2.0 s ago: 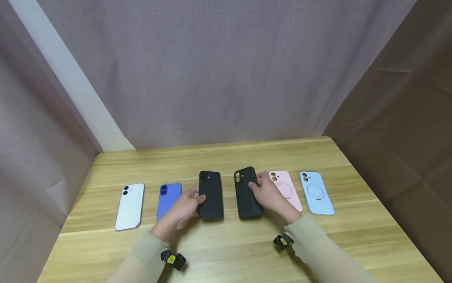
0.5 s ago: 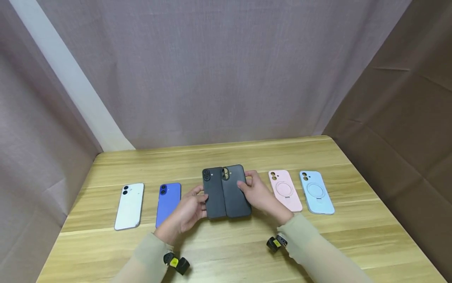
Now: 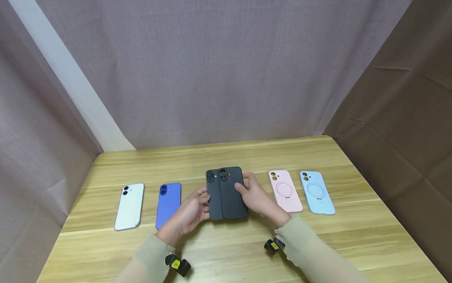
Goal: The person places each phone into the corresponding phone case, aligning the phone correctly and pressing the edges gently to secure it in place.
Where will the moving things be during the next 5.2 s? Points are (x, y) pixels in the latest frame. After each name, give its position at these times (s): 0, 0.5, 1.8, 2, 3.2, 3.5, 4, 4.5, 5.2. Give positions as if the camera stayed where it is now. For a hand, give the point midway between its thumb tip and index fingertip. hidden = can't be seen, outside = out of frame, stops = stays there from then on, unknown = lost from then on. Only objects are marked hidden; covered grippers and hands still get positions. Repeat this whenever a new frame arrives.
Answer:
black phone case: (233, 193) (231, 194) (228, 194) (227, 195) (227, 203) (227, 202) (228, 203) (225, 203) (222, 204)
left hand: (220, 191) (222, 192) (225, 191) (228, 192) (232, 199) (231, 199) (232, 200) (225, 191) (222, 189)
right hand: (246, 179) (244, 179) (241, 179) (240, 179) (242, 174) (242, 176) (242, 177) (241, 179) (237, 182)

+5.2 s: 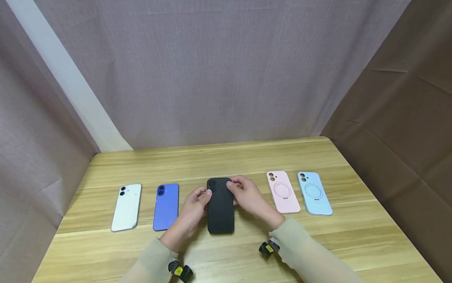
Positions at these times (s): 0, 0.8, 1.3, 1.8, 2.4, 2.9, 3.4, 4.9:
black phone case: (220, 205) (218, 207) (220, 207) (217, 210) (216, 207) (216, 204) (219, 199) (225, 188)
left hand: (220, 190) (219, 190) (221, 190) (218, 186) (214, 184) (214, 182) (220, 190) (226, 206)
right hand: (235, 183) (232, 184) (234, 184) (231, 186) (228, 195) (229, 196) (233, 190) (241, 181)

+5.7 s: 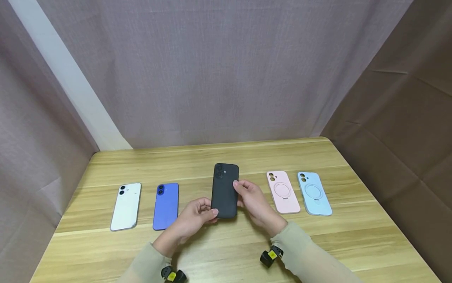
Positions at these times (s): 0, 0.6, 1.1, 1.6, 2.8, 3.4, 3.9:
black phone case: (225, 190) (223, 195) (213, 191) (214, 194) (218, 197) stops
left hand: (226, 210) (224, 198) (216, 192) (215, 195) (223, 199) (222, 204) (222, 203)
right hand: (240, 184) (237, 187) (230, 202) (230, 199) (231, 193) stops

